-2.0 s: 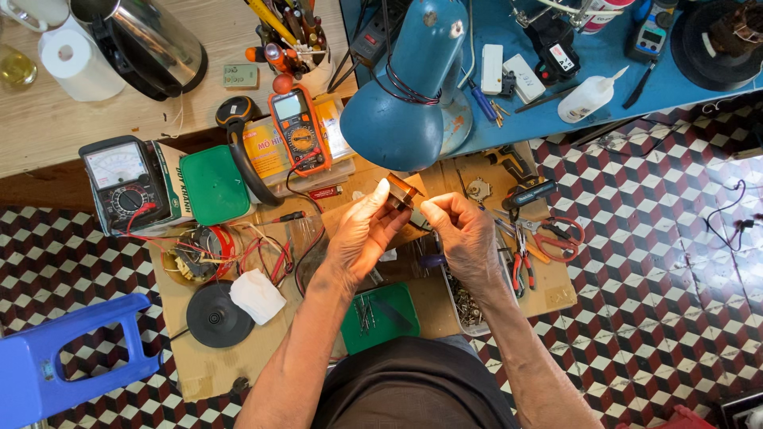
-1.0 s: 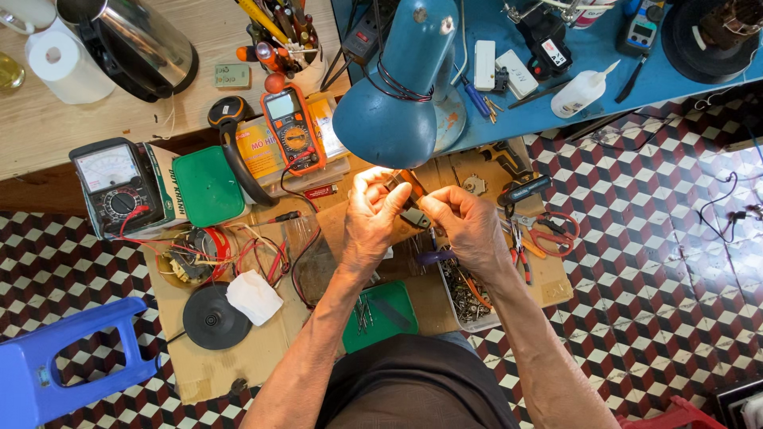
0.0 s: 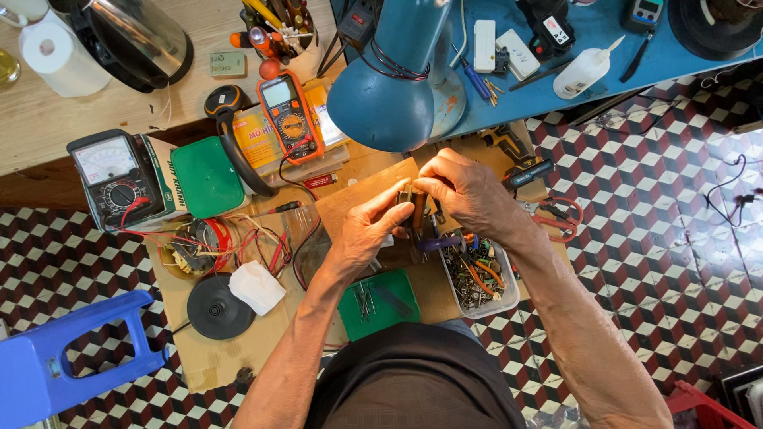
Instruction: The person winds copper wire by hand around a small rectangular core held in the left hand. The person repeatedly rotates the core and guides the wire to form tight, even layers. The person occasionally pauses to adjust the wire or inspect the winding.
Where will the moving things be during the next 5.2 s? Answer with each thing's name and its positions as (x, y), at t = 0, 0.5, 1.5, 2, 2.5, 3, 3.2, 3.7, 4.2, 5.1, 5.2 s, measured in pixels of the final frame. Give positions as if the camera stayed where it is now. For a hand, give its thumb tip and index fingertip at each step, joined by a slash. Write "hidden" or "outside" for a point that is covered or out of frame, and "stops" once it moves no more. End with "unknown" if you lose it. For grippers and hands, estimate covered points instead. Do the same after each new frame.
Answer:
small rectangular core wound with copper wire: (411, 206) (409, 210) (417, 184) (427, 182) (420, 182) (415, 185) (410, 186) (399, 189) (397, 200) (399, 223) (399, 221)
left hand: (407, 209)/(408, 181) (402, 210)/(406, 187) (412, 203)/(392, 166) (417, 200)/(402, 190) (411, 202)/(403, 199) (399, 201)/(385, 181) (398, 198)/(396, 171) (396, 201)/(375, 170) (393, 208)/(387, 179) (398, 242)/(395, 218) (399, 240)/(394, 214)
right hand: (419, 183)/(426, 181) (421, 182)/(427, 181) (447, 183)/(435, 178) (453, 184)/(443, 178) (452, 178)/(441, 178) (446, 177)/(438, 181) (441, 178)/(434, 182) (426, 182)/(427, 185) (420, 184)/(422, 187) (417, 196)/(412, 208) (419, 195)/(415, 207)

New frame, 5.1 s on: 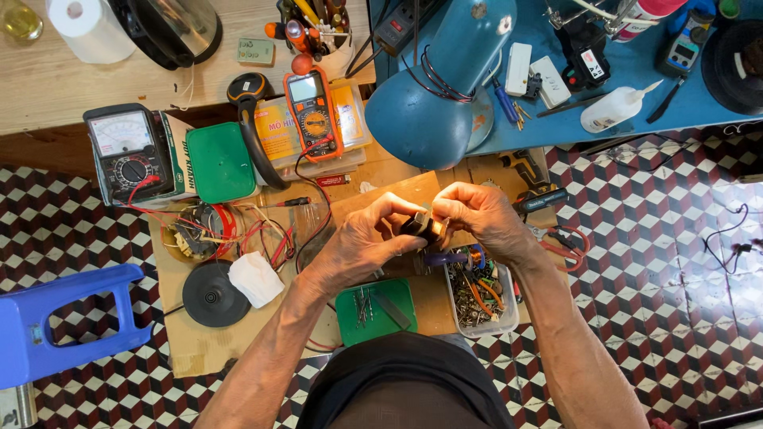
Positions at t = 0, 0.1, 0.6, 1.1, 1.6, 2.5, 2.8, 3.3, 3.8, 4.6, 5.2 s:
left hand: (420, 245)/(418, 220) (421, 243)/(418, 217) (418, 234)/(415, 202) (421, 234)/(414, 203) (419, 235)/(415, 206) (423, 239)/(411, 203) (430, 247)/(416, 208) (429, 249)/(416, 214) (424, 246)/(413, 216) (425, 238)/(416, 209) (425, 239)/(417, 200)
right hand: (442, 201)/(435, 213) (444, 200)/(437, 212) (443, 191)/(438, 198) (446, 182)/(442, 191) (436, 190)/(432, 197) (426, 187)/(429, 195) (423, 190)/(426, 197) (421, 190)/(426, 195) (419, 187)/(421, 193) (422, 183)/(425, 189) (431, 181)/(434, 191)

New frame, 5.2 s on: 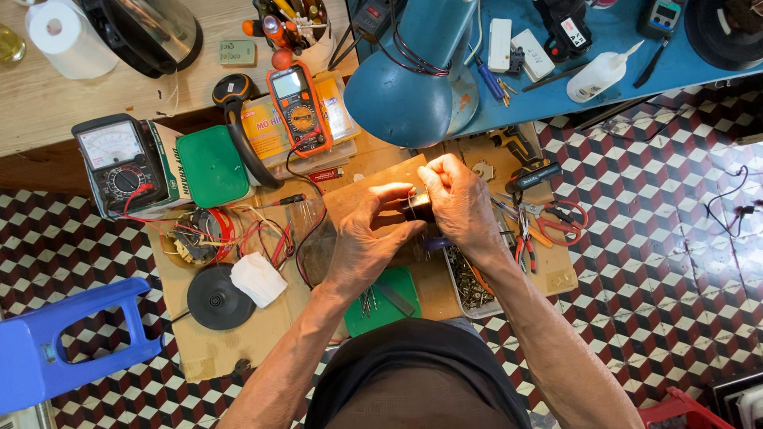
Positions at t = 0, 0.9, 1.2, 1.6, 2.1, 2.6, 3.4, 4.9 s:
small rectangular core wound with copper wire: (417, 207) (403, 178) (407, 180) (409, 182) (413, 179) (419, 197) (427, 209) (435, 224)
left hand: (421, 227)/(410, 188) (390, 179)/(393, 161) (387, 177)/(396, 162) (395, 179)/(392, 161) (416, 188)/(398, 154) (420, 206)/(411, 173) (423, 219)/(423, 185) (430, 245)/(438, 207)
right hand: (424, 169)/(429, 178) (434, 198)/(431, 202) (434, 198)/(431, 202) (436, 198)/(434, 203) (439, 190)/(435, 199) (446, 189)/(443, 196) (440, 173)/(444, 175) (444, 181)/(447, 183)

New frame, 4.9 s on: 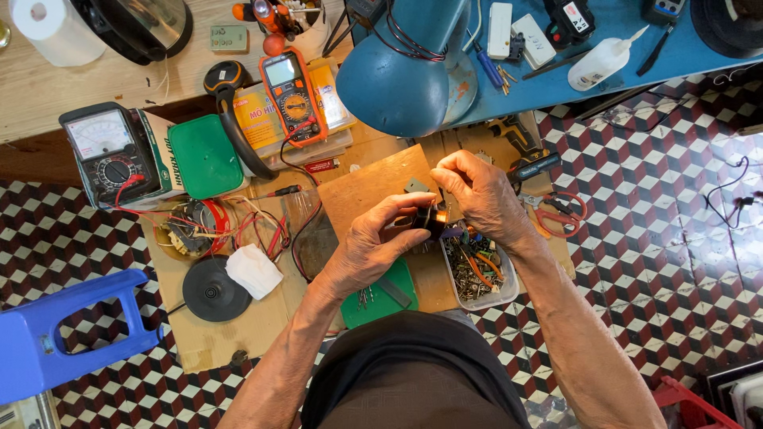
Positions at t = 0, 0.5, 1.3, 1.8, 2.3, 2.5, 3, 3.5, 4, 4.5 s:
small rectangular core wound with copper wire: (429, 217) (422, 209) (407, 178) (410, 173) stops
left hand: (424, 238)/(432, 199) (412, 215)/(414, 180) (383, 174)/(395, 166) (386, 168)/(400, 162) (381, 167)/(392, 163) (381, 167)/(394, 162) (386, 167)/(394, 161) (387, 168)/(391, 157) stops
right hand: (438, 172)/(442, 174) (442, 185)/(445, 187) (431, 191)/(424, 189) (434, 186)/(429, 183) (430, 184)/(427, 189) (428, 183)/(427, 191) (431, 180)/(430, 188) (431, 186)/(435, 191) (426, 189)/(433, 163) (427, 188)/(428, 167)

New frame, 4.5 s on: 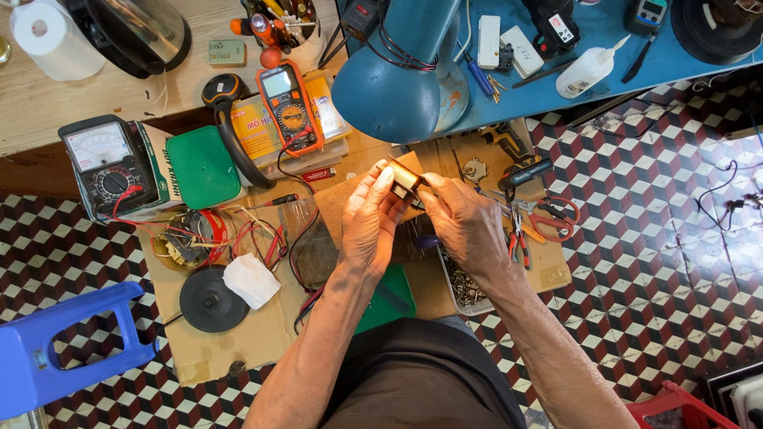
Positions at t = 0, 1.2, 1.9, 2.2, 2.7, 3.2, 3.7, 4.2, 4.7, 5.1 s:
small rectangular core wound with copper wire: (407, 180) (405, 179) (410, 179) (406, 180) (416, 196) (428, 217) (435, 222) stops
left hand: (383, 176)/(388, 164) (381, 177)/(392, 170) (389, 176)/(390, 159) (398, 179)/(386, 155) (411, 197)/(405, 174) (424, 214)/(422, 189) (430, 217)/(424, 193) (435, 228)/(426, 197) stops
right hand: (425, 195)/(426, 175) (424, 198)/(434, 185) (432, 194)/(437, 193) (436, 206)/(440, 205) (444, 209)/(447, 203) (430, 192)/(435, 183) (430, 180)/(430, 172) stops

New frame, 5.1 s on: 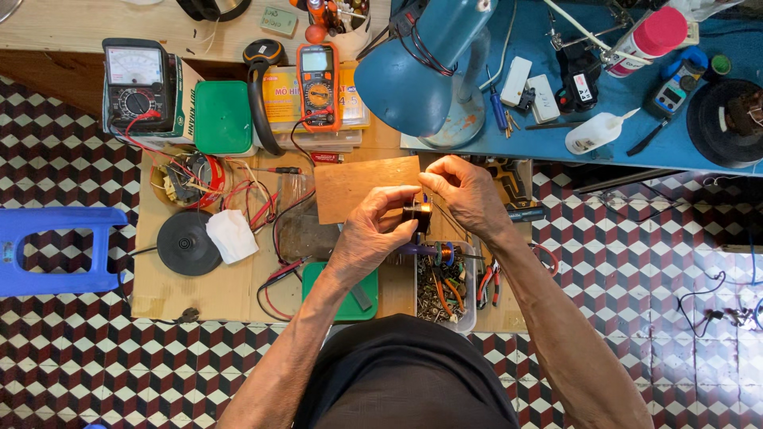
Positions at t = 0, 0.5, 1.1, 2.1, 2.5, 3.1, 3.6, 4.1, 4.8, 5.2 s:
small rectangular core wound with copper wire: (417, 216) (416, 211) (422, 210) (427, 210) (427, 212) (428, 214) (430, 219) (427, 213) (419, 196) (417, 195)
left hand: (414, 223)/(416, 190) (415, 218)/(416, 185) (420, 211)/(421, 183) (426, 214)/(424, 186) (426, 214)/(427, 183) (424, 224)/(426, 188) (428, 228)/(432, 193) (424, 221)/(425, 186) (404, 188)/(405, 180) (400, 187)/(402, 178)
right hand: (425, 178)/(428, 178) (424, 172)/(428, 172) (433, 161)/(437, 166) (440, 150)/(448, 151) (436, 160)/(443, 164) (437, 180)/(438, 186) (437, 182)/(438, 191) (441, 184)/(442, 193) (441, 205)/(437, 210) (433, 210)/(434, 198)

